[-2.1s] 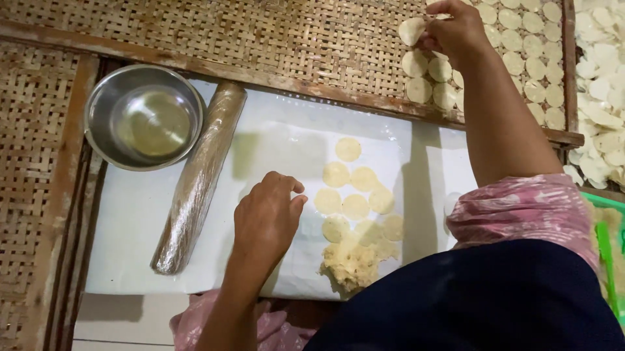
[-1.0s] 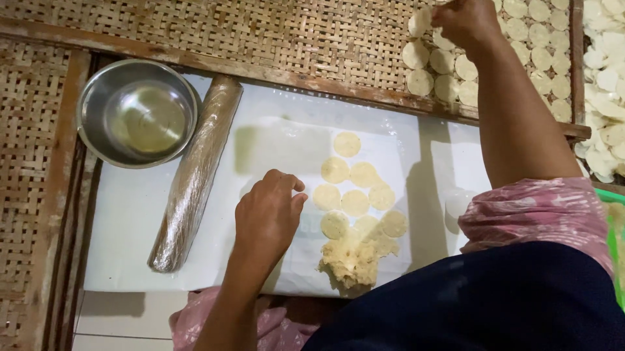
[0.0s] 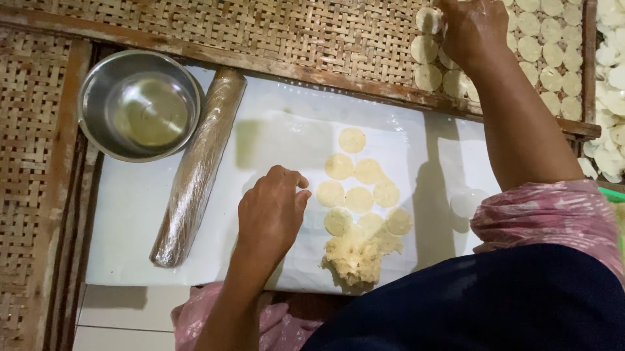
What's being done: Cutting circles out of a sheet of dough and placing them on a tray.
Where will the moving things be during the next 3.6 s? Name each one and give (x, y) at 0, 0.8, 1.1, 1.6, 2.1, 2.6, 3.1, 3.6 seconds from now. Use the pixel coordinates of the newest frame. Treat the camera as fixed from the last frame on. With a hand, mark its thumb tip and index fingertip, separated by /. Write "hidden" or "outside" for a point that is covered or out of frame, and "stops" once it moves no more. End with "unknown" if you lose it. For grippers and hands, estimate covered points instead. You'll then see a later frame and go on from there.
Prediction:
thin round dough circle: (352, 139) (352, 139) (352, 139) (353, 139) (352, 139) (351, 145) (350, 139) (429, 19)
right hand: (446, 23)/(440, 0) (398, 125)/(402, 122) (364, 147)/(365, 136) (364, 151)/(362, 136) (363, 139)/(364, 135) (366, 142)/(362, 145) (363, 140)/(365, 138) (443, 7)/(442, 11)

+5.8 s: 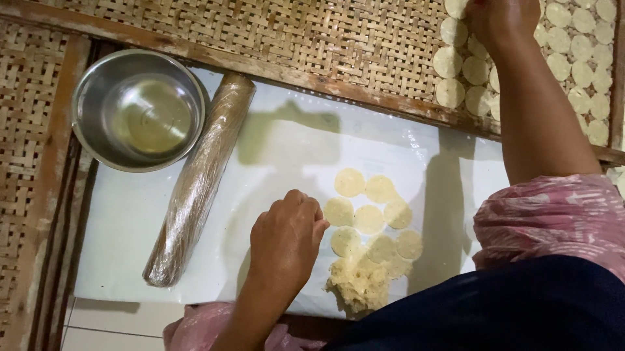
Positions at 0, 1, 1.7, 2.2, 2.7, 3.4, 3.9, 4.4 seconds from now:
thin round dough circle: hidden (456, 15) (460, 16) (461, 18) (462, 19) outside stops
left hand: (321, 226)/(315, 228) (323, 229)/(316, 232) (323, 230)/(317, 230) (324, 229)/(318, 228) (322, 229)/(319, 225) (327, 224)/(322, 228) (354, 230)/(340, 234) (323, 238)/(319, 236)

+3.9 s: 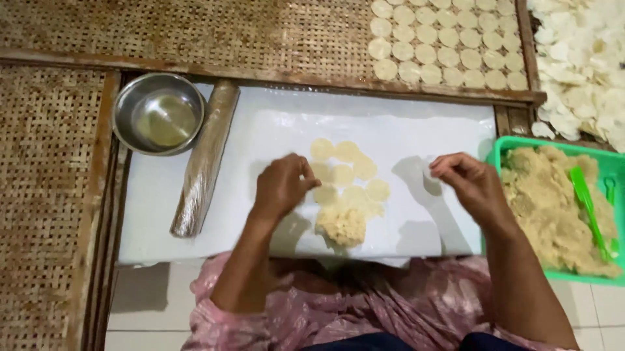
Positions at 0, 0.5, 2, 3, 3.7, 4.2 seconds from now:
lump of dough scraps: (342, 224) (342, 224) (342, 224) (342, 224) (342, 224) (317, 213)
left hand: (318, 185)/(305, 188) (292, 193)/(292, 195) (288, 189)/(284, 183) (284, 170)/(290, 166) (286, 160)/(286, 166) (281, 164)/(283, 171)
right hand: (439, 173)/(439, 176) (506, 158)/(493, 164) (157, 101)/(151, 95) (413, 167)/(419, 170) (376, 183)/(378, 183) (318, 235)/(310, 209)

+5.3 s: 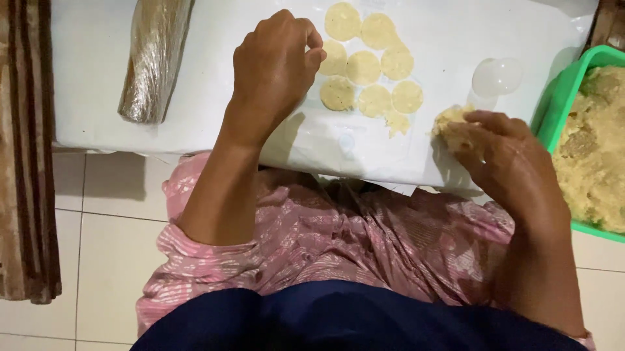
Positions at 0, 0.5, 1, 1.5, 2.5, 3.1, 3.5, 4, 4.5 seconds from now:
left hand: (315, 53)/(308, 55) (316, 58)/(311, 59) (316, 59)/(307, 61) (314, 61)/(309, 63) (316, 57)/(309, 58) (314, 60)/(307, 59) (316, 58)/(311, 59) (316, 60)/(311, 61) (311, 63)/(301, 68)
right hand: (456, 154)/(453, 126) (393, 128)/(402, 120) (369, 129)/(371, 126) (368, 142)/(368, 139) (382, 131)/(372, 108) (359, 132)/(358, 120) (483, 122)/(491, 121) (507, 128)/(486, 122) (428, 91)/(434, 93)

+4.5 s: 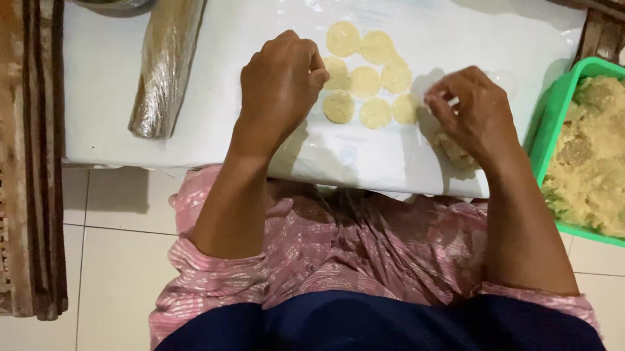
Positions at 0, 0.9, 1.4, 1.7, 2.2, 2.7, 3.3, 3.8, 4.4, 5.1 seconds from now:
thin round dough circle: (406, 108) (406, 108) (406, 108) (406, 108) (406, 108) (406, 108) (403, 106) (401, 105) (413, 106) (443, 88)
left hand: (319, 75)/(310, 81) (317, 79)/(309, 85) (319, 79)/(312, 87) (318, 78)/(312, 85) (321, 75)/(318, 84) (328, 84)/(319, 87) (339, 63)/(302, 86) (326, 68)/(309, 74) (328, 67)/(320, 71) (327, 67)/(319, 71)
right hand: (430, 100)/(435, 101) (409, 62)/(404, 64) (407, 66)/(410, 67) (486, 94)/(470, 86) (510, 133)/(488, 123) (498, 117)/(500, 108) (421, 123)/(423, 118) (405, 120)/(410, 109) (413, 117)/(409, 108) (451, 98)/(447, 88)

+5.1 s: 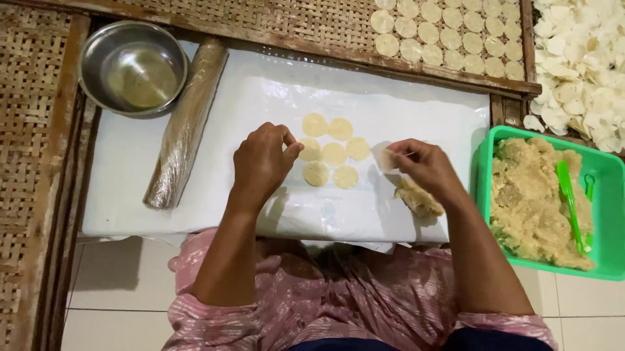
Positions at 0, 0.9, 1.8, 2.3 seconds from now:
thin round dough circle: (385, 156) (357, 36) (367, 37) (383, 34)
left hand: (294, 147)/(288, 151) (298, 141)/(286, 151) (296, 144)/(287, 148) (285, 133)/(288, 137)
right hand: (395, 163)/(391, 155) (378, 35)/(375, 34) (382, 37)/(389, 37) outside

